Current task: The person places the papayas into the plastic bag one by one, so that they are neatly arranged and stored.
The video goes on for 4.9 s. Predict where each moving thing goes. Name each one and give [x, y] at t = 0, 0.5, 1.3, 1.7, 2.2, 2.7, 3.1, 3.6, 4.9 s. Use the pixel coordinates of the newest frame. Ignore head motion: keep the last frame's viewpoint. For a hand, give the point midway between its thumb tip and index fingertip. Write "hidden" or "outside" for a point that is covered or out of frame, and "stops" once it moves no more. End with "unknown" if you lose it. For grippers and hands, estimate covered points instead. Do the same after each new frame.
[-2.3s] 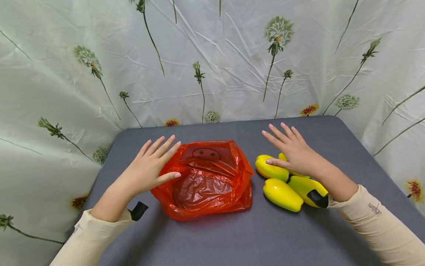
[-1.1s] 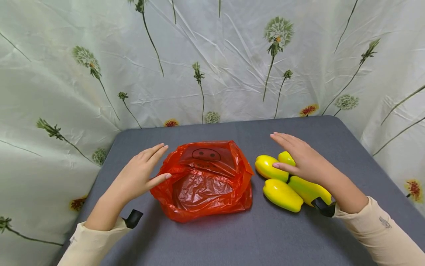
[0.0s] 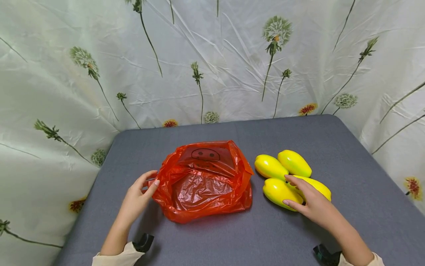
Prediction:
yellow papaya: [281, 194] [280, 193] [281, 189] [277, 178] [245, 165] [208, 170] [192, 180] [192, 189] [195, 191]
right hand: [284, 190] [282, 195] [284, 192] [281, 183] [247, 171] [209, 174] [190, 181] [189, 188] [191, 181]

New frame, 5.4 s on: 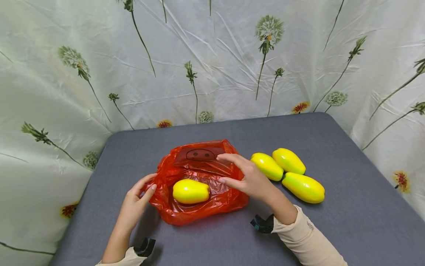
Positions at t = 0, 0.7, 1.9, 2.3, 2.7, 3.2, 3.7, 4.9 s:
yellow papaya: [304, 188] [304, 188] [304, 188] [302, 186] [304, 184] [305, 180] [300, 165] [213, 161]
right hand: [218, 171] [268, 166] [310, 183] [308, 186] [311, 185] [314, 183] [308, 170] [215, 165]

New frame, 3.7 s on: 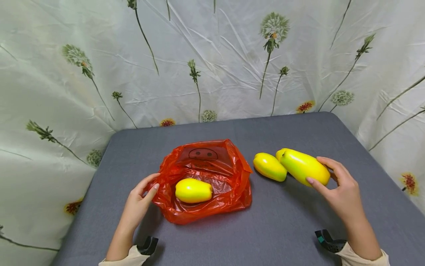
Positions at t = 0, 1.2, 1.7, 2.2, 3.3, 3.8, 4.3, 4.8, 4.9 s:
yellow papaya: [305, 168] [216, 162] [196, 167] [195, 169] [193, 175] stops
right hand: [312, 172] [218, 165] [195, 166] [193, 167] [194, 165] [215, 156] [246, 151] [270, 158] [272, 160]

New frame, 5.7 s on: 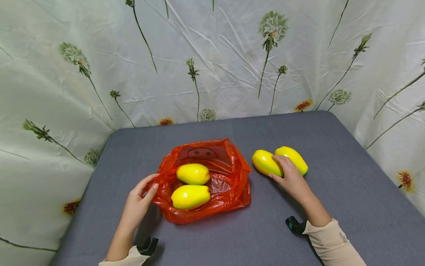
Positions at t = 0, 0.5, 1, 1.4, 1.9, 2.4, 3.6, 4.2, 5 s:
yellow papaya: [268, 163] [268, 160] [252, 152] [219, 156] [201, 160] [198, 159] [208, 157] stops
right hand: [270, 167] [271, 163] [256, 157] [225, 161] [203, 162] [199, 158] [206, 152] [231, 148] [271, 153]

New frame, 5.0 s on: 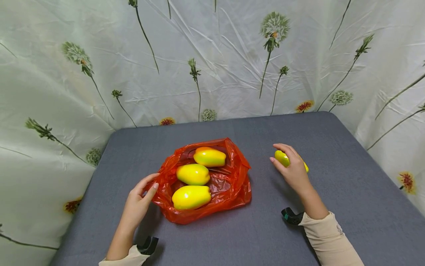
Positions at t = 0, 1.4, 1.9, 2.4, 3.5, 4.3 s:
yellow papaya: [287, 160] [292, 157] [282, 151] [252, 157] [219, 170] [221, 172]
right hand: [272, 153] [296, 159] [287, 154] [259, 160] [219, 168] [219, 169]

